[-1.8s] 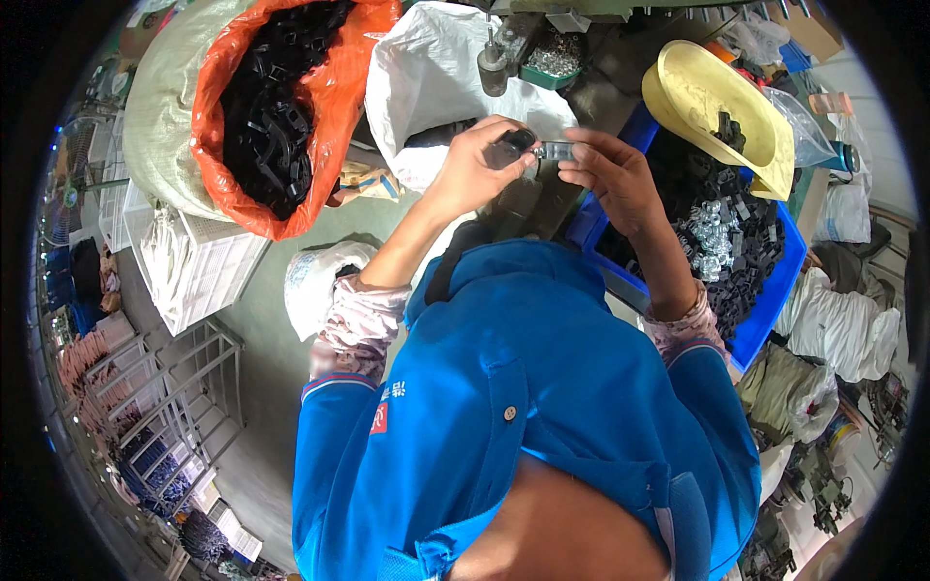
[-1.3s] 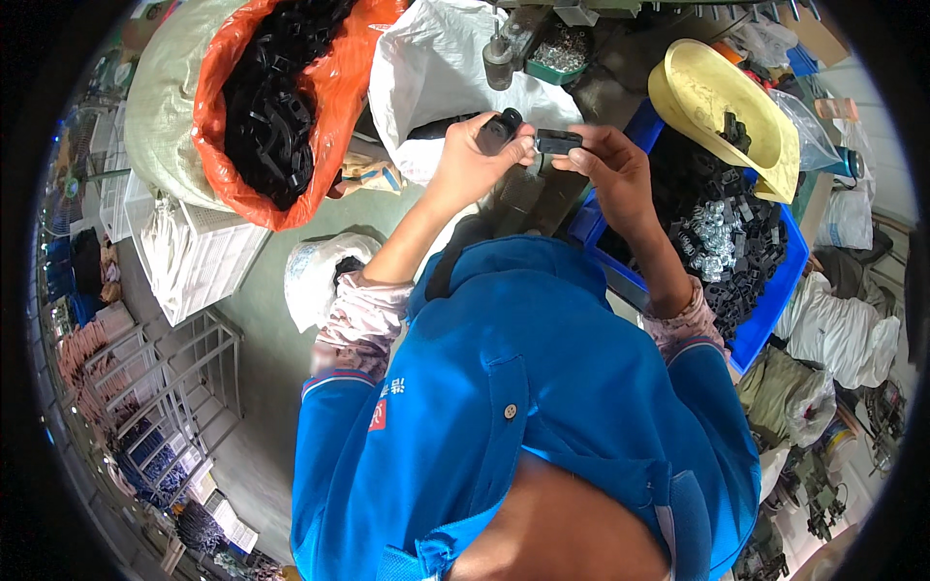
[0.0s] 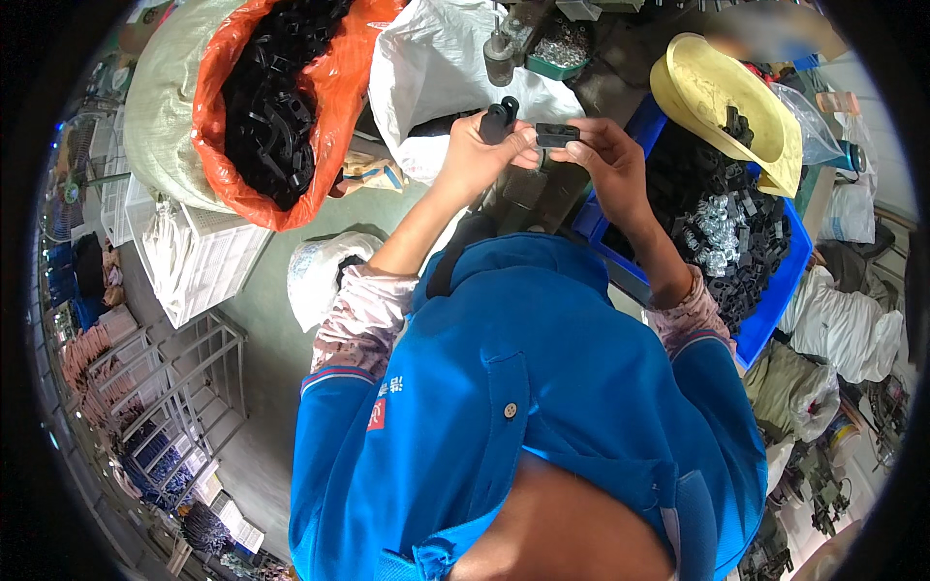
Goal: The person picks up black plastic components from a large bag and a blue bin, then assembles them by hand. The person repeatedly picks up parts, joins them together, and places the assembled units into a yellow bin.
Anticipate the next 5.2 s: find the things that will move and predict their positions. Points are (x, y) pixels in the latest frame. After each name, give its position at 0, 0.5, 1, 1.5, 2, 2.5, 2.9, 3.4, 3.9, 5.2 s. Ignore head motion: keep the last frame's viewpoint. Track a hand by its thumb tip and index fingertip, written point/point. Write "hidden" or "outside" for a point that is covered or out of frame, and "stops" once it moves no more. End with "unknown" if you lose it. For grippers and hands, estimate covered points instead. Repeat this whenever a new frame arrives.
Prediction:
black curved plastic handle: (496, 126) (498, 154) (524, 187) (536, 187) (558, 164) (582, 151) (557, 110) (500, 92) (478, 64) (474, 36)
small black plastic slider: (558, 137) (576, 132) (571, 135) (569, 152) hidden hidden hidden hidden hidden hidden
small metal spring: (532, 135) (551, 133) (554, 152) hidden hidden hidden hidden hidden hidden hidden
black plastic hinge piece: hidden hidden hidden hidden hidden hidden (698, 91) (548, 84) (521, 59) (528, 41)
left hand: (531, 136)/(529, 134) (490, 128)/(524, 136) (535, 188)/(546, 158) (547, 185)/(557, 165) (576, 176)/(559, 165) (586, 158)/(559, 159) (560, 129)/(537, 128) (496, 113)/(469, 112) (468, 81)/(459, 70) (464, 51)/(465, 38)
right hand: (571, 145)/(566, 126) (599, 132)/(581, 123) (587, 130)/(581, 123) (583, 147)/(578, 139) (608, 162)/(603, 151) (729, 102)/(727, 97) (727, 85)/(712, 80) (565, 94)/(561, 77) (523, 70)/(521, 49) (570, 59)/(576, 46)

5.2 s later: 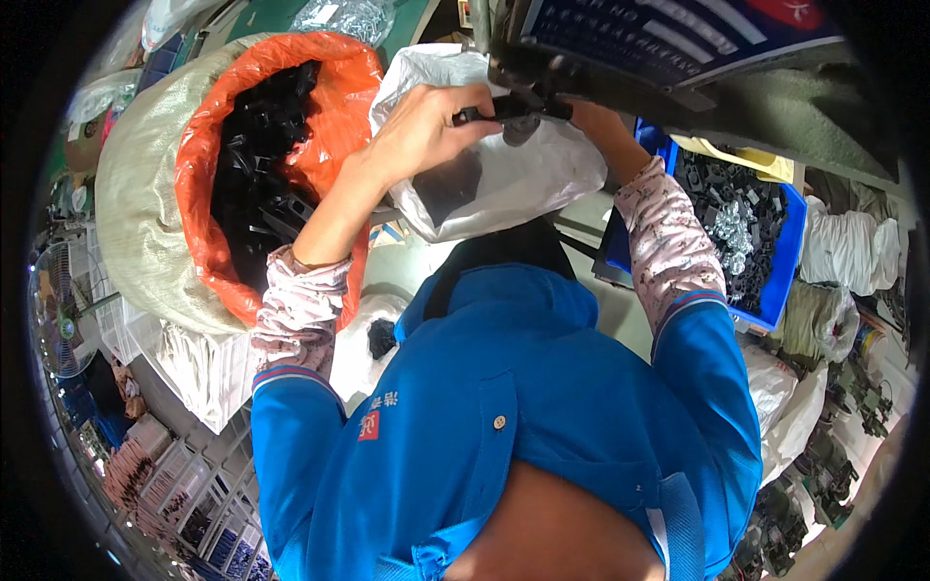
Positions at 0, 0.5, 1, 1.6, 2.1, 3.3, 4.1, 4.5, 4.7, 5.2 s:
black curved plastic handle: hidden hidden hidden (226, 220) (581, 188) (669, 226) (703, 202) (689, 184) (687, 183) (678, 175)
small black plastic slider: hidden hidden hidden hidden hidden hidden (695, 241) (684, 222) (686, 222) (679, 215)
left hand: (492, 129)/(486, 112) (451, 239)/(450, 223) (290, 240)/(302, 209) (228, 244)/(231, 240) (553, 189)/(580, 180) (686, 254)/(684, 240) (716, 227)/(712, 227) (703, 210)/(699, 209) (704, 207)/(700, 205) (696, 198)/(691, 197)
right hand: (558, 87)/(560, 71) (585, 92)/(582, 78) (574, 100)/(566, 90) (518, 112)/(518, 106) (695, 229)/(705, 218) (705, 265)/(700, 254) (725, 243)/(731, 230) (727, 221)/(731, 211) (725, 220)/(727, 208) (717, 226)/(719, 210)

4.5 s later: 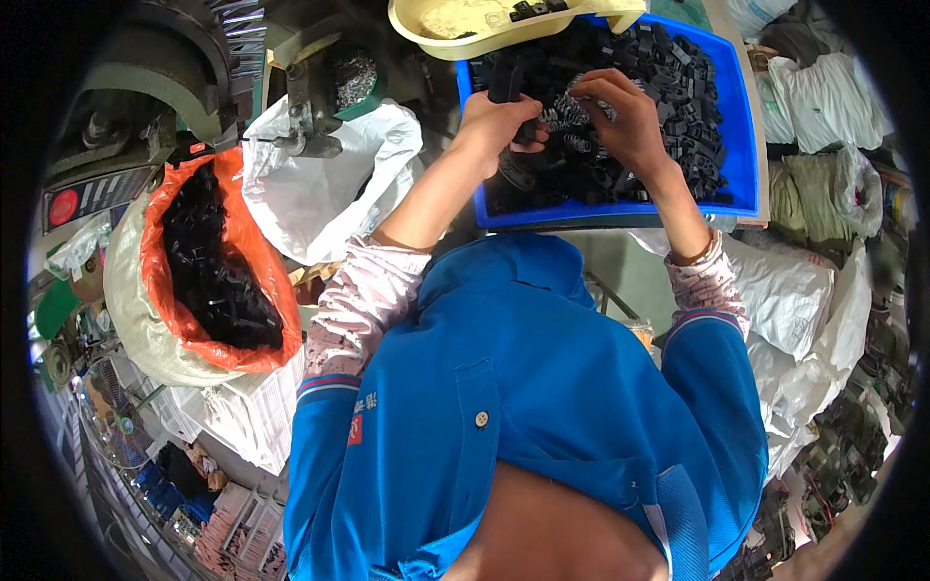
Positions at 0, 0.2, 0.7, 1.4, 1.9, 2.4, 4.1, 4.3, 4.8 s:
black curved plastic handle: (506, 90) (498, 90) (482, 90) (414, 134) (349, 212) (335, 239) (383, 236) (391, 234) (401, 231)
small black plastic slider: (526, 132) (524, 131) (511, 128) (454, 154) (379, 189) (353, 215) (385, 159) (392, 162) (400, 182)
small metal spring: hidden hidden (558, 109) (465, 123) (377, 174) hidden (380, 184) (389, 189) hidden
left hand: (541, 106)/(538, 108) (537, 102)/(532, 104) (519, 99)/(516, 102) (454, 123)/(455, 122) (387, 201)/(367, 186) (365, 215)/(341, 205) (385, 235)/(381, 200) (401, 237)/(397, 198) (409, 236)/(401, 194)
right hand: (585, 101)/(574, 87) (573, 102)/(570, 88) (565, 114)/(561, 95) (471, 122)/(469, 115) (381, 171)/(374, 164) (363, 201)/(340, 203) (395, 136)/(388, 135) (397, 143)/(393, 141) (403, 171)/(402, 161)

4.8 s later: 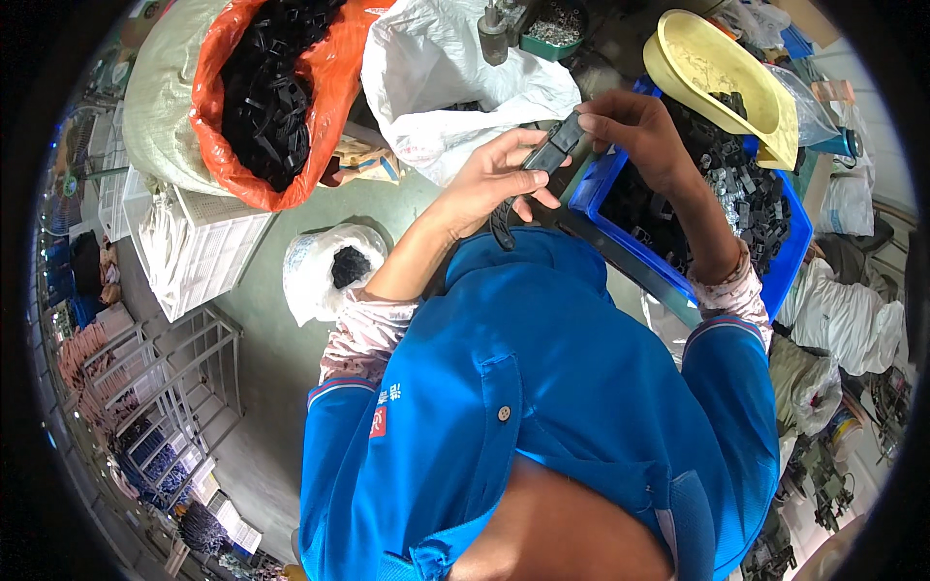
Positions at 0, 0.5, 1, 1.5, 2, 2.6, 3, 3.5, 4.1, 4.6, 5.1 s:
black curved plastic handle: (535, 167) (540, 151) (546, 145) (525, 136) (510, 85) (482, 64) (478, 52) (477, 10) (473, 14) (472, 14) hidden
black plastic hinge piece: hidden hidden hidden hidden (584, 63) (525, 48) (525, 44) (519, 11) (539, 36) (525, 16) hidden
left hand: (546, 176)/(555, 139) (560, 166)/(539, 133) (554, 161)/(536, 151) (526, 144)/(498, 153) (515, 107)/(491, 112) (482, 84)/(451, 86) (473, 71)/(457, 68) (470, 26)/(483, 1) (461, 30)/(462, 17) (460, 32)/(463, 17) (405, 127)/(412, 119)
right hand: (585, 126)/(579, 117) (582, 141)/(575, 137) (610, 128)/(598, 115) (725, 77)/(725, 78) (614, 60)/(596, 46) (543, 52)/(534, 42) (525, 56)/(520, 37) (521, 26)/(525, 10) (562, 46)/(562, 40) (573, 39)/(576, 29) (605, 52)/(606, 43)

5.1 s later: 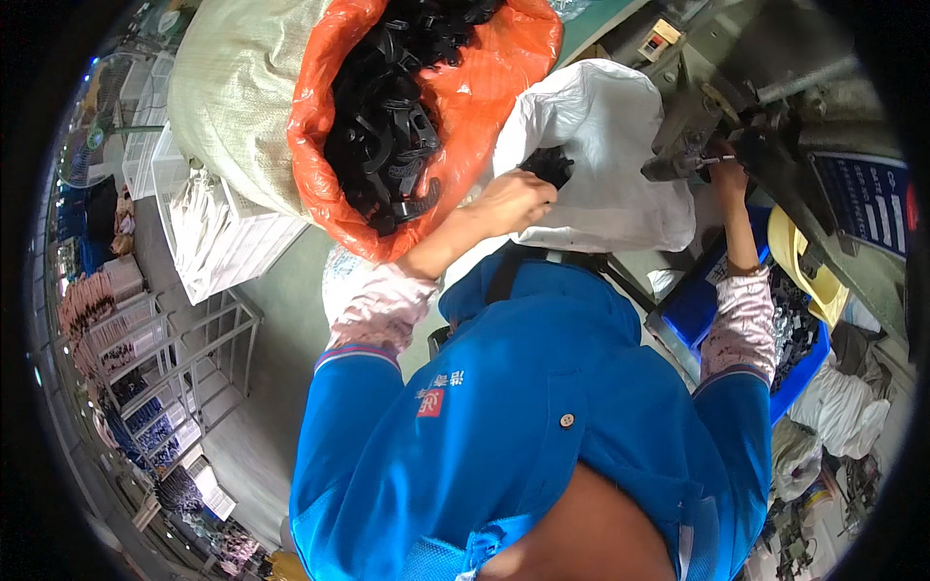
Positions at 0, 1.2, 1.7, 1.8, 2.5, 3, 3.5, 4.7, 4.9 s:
black curved plastic handle: hidden (616, 231) (695, 315) (697, 318) (709, 320) stops
left hand: (537, 205)/(545, 198) (639, 215)/(639, 206) (721, 315)/(720, 307) (724, 316)/(723, 308) (716, 336)/(726, 323) (723, 316)/(728, 302) (721, 326)/(725, 311) (713, 334)/(724, 318) (713, 326)/(726, 310)
right hand: (709, 152)/(711, 143) (699, 239)/(712, 231) (733, 331)/(747, 326) (730, 323)/(745, 318) (720, 354)/(719, 339) (722, 366)/(726, 360) (717, 360)/(722, 363) (738, 341)/(734, 339) (735, 332)/(731, 329)

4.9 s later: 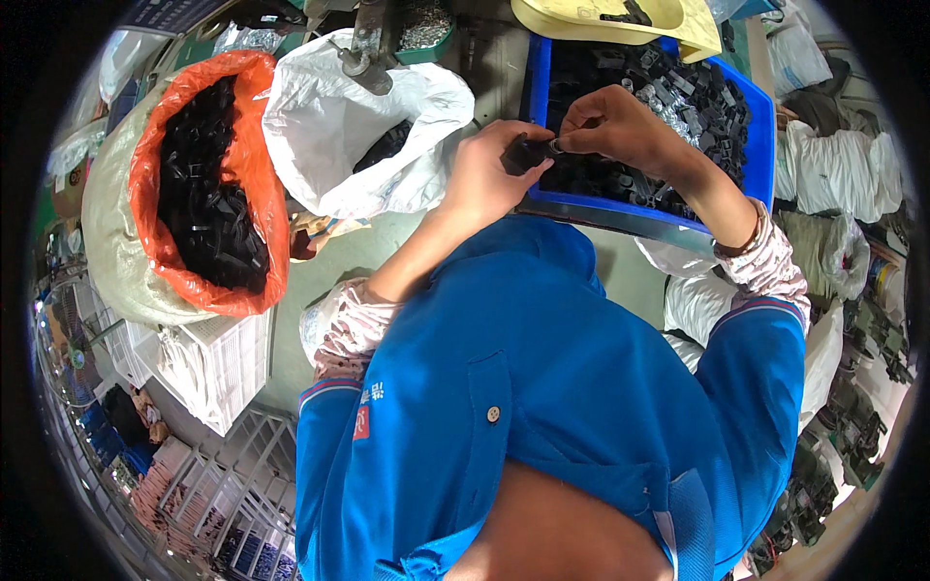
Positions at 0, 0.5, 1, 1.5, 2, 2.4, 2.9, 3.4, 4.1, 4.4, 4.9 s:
black curved plastic handle: (519, 155) (491, 174) (460, 174) (441, 148) (460, 185) (480, 180) (489, 172) (489, 145) (424, 98) (399, 98) (365, 95)
small black plastic slider: (542, 148) (526, 143) (509, 138) (504, 129) (530, 108) (518, 122) (510, 137) hidden hidden hidden hidden
small metal spring: (555, 145) (526, 133) (489, 143) (482, 133) (512, 118) (504, 141) hidden hidden hidden hidden hidden
black plastic hinge piece: hidden hidden hidden hidden hidden hidden hidden hidden (528, 13) (443, 67) (410, 65)
left hand: (543, 161)/(542, 134) (515, 157)/(520, 134) (481, 163)/(474, 150) (478, 140)/(471, 137) (478, 159)/(484, 132) (503, 170)/(508, 142) (518, 163)/(501, 137) (499, 154)/(469, 161) (439, 114)/(409, 125) (410, 116)/(378, 126) (369, 115)/(359, 103)
right hand: (561, 146)/(564, 148) (547, 116)/(520, 129) (533, 135)/(515, 130) (527, 128)/(515, 116) (551, 99)/(529, 87) (531, 113)/(524, 103) (525, 135)/(521, 127) (615, 8)/(607, 2) (554, 6)/outside (460, 72)/(450, 54) (413, 78)/(402, 60)

